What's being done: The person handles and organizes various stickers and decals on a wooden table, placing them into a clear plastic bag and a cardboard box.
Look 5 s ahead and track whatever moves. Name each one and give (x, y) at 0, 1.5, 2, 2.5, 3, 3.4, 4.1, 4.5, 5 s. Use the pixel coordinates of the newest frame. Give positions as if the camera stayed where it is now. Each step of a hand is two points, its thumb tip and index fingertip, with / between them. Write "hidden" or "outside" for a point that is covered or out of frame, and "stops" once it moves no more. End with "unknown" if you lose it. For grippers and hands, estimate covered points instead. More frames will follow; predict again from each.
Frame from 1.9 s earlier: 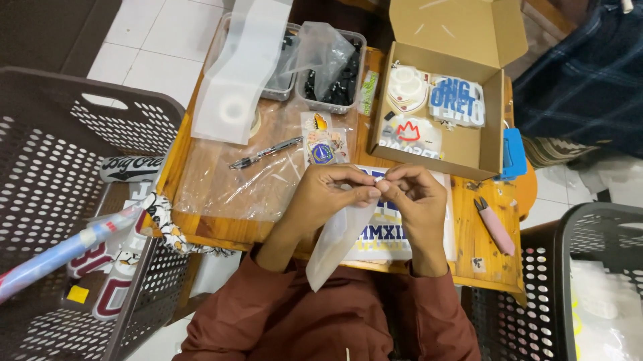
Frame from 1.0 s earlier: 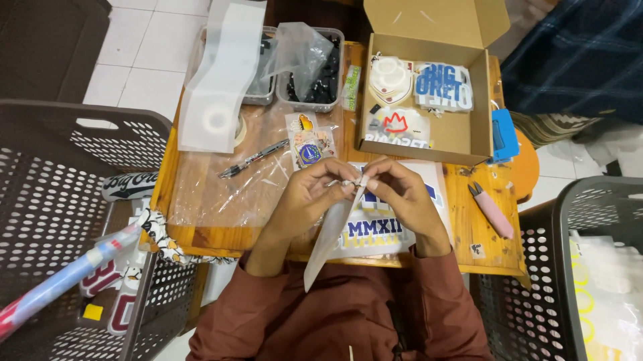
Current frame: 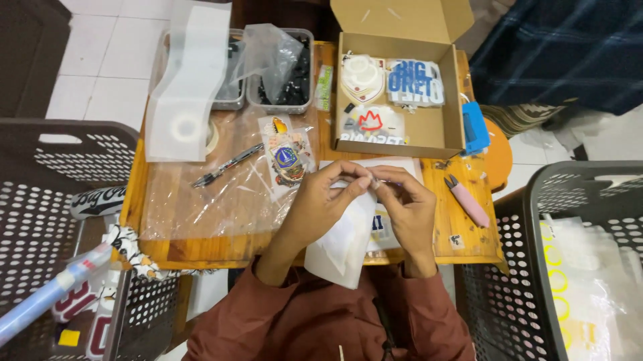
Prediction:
large navy BIG ORET EST MMXII transfer sheets: (364, 213) (369, 218) (369, 217) (375, 220) stops
left hand: (366, 182)/(367, 174) (386, 194)/(380, 184) (383, 190)/(385, 188) (387, 191)/(390, 184) (393, 189)/(391, 190) (390, 189)/(388, 189) (389, 189)/(387, 190) (390, 198)/(388, 196) (390, 194)/(387, 196)
right hand: (373, 185)/(373, 175) (391, 188)/(397, 181) (390, 194)/(390, 187) (396, 196)/(395, 191) (401, 193)/(398, 192) (398, 194)/(398, 187) (402, 199)/(398, 202) (400, 195)/(397, 204) (400, 200)/(397, 205)

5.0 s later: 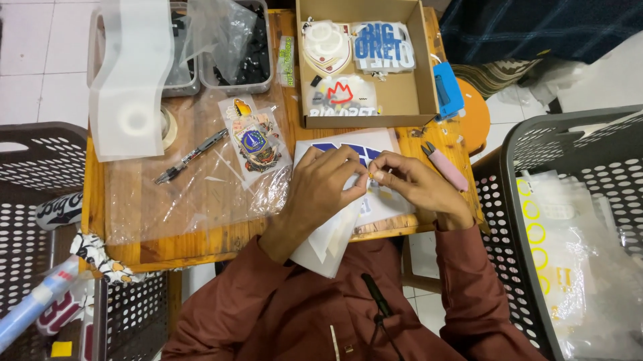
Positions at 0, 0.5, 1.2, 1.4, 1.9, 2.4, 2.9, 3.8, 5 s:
large navy BIG ORET EST MMXII transfer sheets: (352, 201) (352, 200) (350, 200) (349, 199) (348, 197) (345, 197) (335, 197) (298, 192) (299, 196)
bunch of teacup, blue badge and mask stickers: (253, 139) (253, 139) (253, 139) (253, 139) (253, 139) (253, 139) (253, 139) (253, 139) (240, 94)
left hand: (364, 171)/(360, 173) (363, 178)/(362, 182) (356, 177)/(348, 178) (350, 180)/(341, 179) (345, 182)/(336, 182) (343, 185)/(334, 190) (322, 195)/(313, 202) (228, 204)/(215, 192) (193, 164)/(159, 133)
right hand: (375, 176)/(373, 181) (373, 177)/(369, 189) (370, 182)/(366, 178) (368, 180)/(365, 177) (360, 177)/(362, 177) (366, 173)/(365, 176) (352, 177)/(352, 180) (260, 125)/(259, 103) (240, 99)/(252, 85)

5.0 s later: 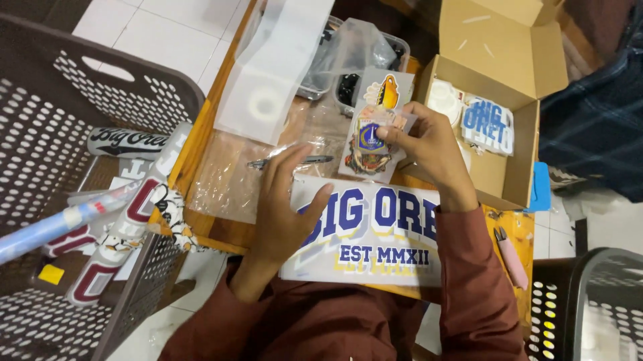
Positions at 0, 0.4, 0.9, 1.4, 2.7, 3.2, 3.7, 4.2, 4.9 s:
bunch of teacup, blue badge and mask stickers: (376, 130) (341, 167) (341, 161) (351, 152) (350, 157) (360, 157) (566, 130) (541, 135) (537, 133)
small translucent film scrap: hidden hidden (309, 138) (210, 172) (236, 179) stops
left hand: (332, 184)/(312, 144) (343, 159)/(322, 130) (303, 143)/(302, 139) (185, 177)/(174, 163) (334, 156)/(328, 147) (340, 163)/(334, 158) (453, 157)/(455, 141) (423, 185)/(434, 149) (422, 184)/(439, 142)
right hand: (374, 135)/(389, 127) (343, 174)/(350, 159) (345, 175)/(350, 159) (351, 167)/(358, 152) (359, 168)/(360, 151) (380, 174)/(380, 163) (563, 149)/(569, 134) (539, 152)/(541, 145) (531, 145)/(533, 143)

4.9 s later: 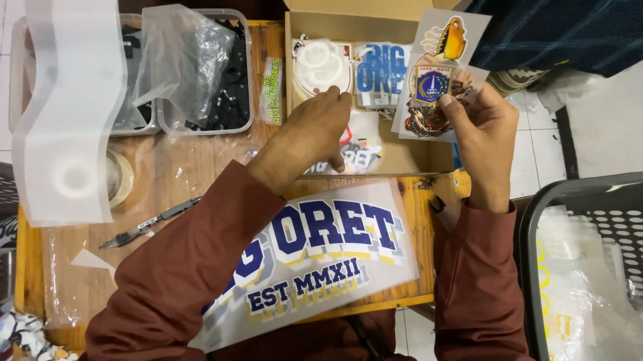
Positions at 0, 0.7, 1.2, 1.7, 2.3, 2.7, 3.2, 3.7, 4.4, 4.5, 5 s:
bunch of teacup, blue badge and mask stickers: (436, 80) (437, 84) (444, 87) (465, 78) (463, 80) (458, 77) (457, 77) (387, 134) (382, 163) (382, 169) (382, 169)
red crown BIG ORET decal bunch: (347, 145) (347, 145) (355, 149) (364, 147) (361, 145) (363, 151) (363, 131) (302, 42) (346, 90) (351, 96) (398, 92)
stack of round green and assorted stickers: hidden hidden hidden hidden hidden hidden (347, 111) (265, 24) (320, 64) (329, 71) (375, 62)
left hand: (336, 169)/(342, 110) (337, 173)/(337, 114) (337, 177)/(341, 131) (343, 173)/(340, 121) (341, 172)/(343, 115) (341, 176)/(343, 140) (346, 145)/(356, 96) (291, 42)/(283, 8) (329, 107)/(334, 55) (334, 114)/(343, 60) (356, 85)/(367, 5)
right hand: (438, 93)/(439, 90) (447, 100)/(450, 100) (451, 100)/(452, 97) (468, 96)/(467, 97) (467, 97)/(465, 91) (464, 94)/(462, 90) (458, 94)/(463, 86) (415, 135)/(409, 122) (401, 146)/(394, 115) (420, 121)/(409, 99) (424, 98)/(431, 70)

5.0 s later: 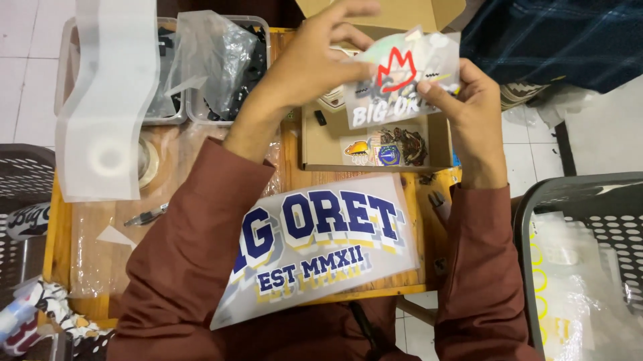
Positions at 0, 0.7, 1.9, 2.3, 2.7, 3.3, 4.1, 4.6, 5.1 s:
red crown BIG ORET decal bunch: (402, 80) (383, 122) (341, 118) (378, 93) (352, 109) (400, 72) (350, 105) (344, 100) (403, 63)
stack of round green and assorted stickers: (382, 58) (373, 108) (314, 132) (307, 127) (311, 132) (309, 123) (307, 129) (300, 124) (296, 115)
left hand: (365, 78)/(376, 10) (359, 126)/(364, 97) (300, 134)/(294, 88) (296, 132)/(285, 86) (307, 150)/(298, 98) (296, 135)/(291, 104) (312, 146)/(309, 128) (310, 137)/(305, 127) (288, 128)/(283, 113)
right hand: (424, 90)/(429, 66) (404, 131)/(407, 112) (377, 115)/(379, 117) (408, 91)/(404, 85) (386, 102)/(384, 96) (430, 84)/(427, 86) (386, 98)/(383, 102) (359, 123)/(373, 108) (411, 91)/(423, 82)

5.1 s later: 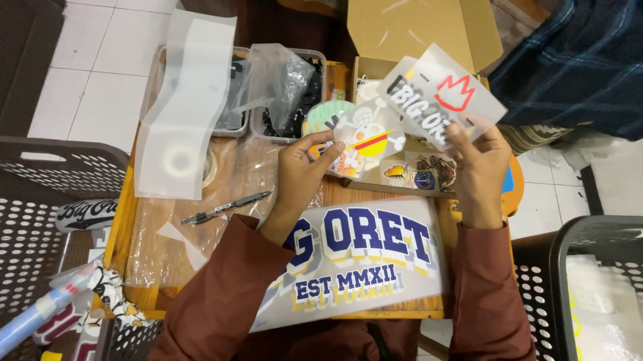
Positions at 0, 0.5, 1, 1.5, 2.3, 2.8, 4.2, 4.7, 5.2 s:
red crown BIG ORET decal bunch: (444, 100) (411, 125) (396, 137) (428, 116) (376, 164) (438, 147) (380, 160) (370, 216) (341, 237)
stack of round green and assorted stickers: (345, 137) (342, 139) (344, 143) (343, 143) (339, 129) (328, 128) (338, 130) (327, 125) (332, 126)
left hand: (337, 148)/(333, 134) (342, 148)/(338, 134) (352, 158)/(346, 141) (337, 141)/(340, 139) (326, 133)/(329, 129) (323, 137)/(323, 113) (342, 148)/(344, 126) (316, 130)/(302, 106) (319, 130)/(308, 113)
right hand: (451, 124)/(461, 117) (425, 141)/(431, 130) (413, 149)/(420, 137) (440, 135)/(445, 122) (396, 167)/(398, 154) (450, 147)/(451, 128) (400, 163)/(402, 151) (395, 203)/(383, 185) (363, 208)/(357, 182)

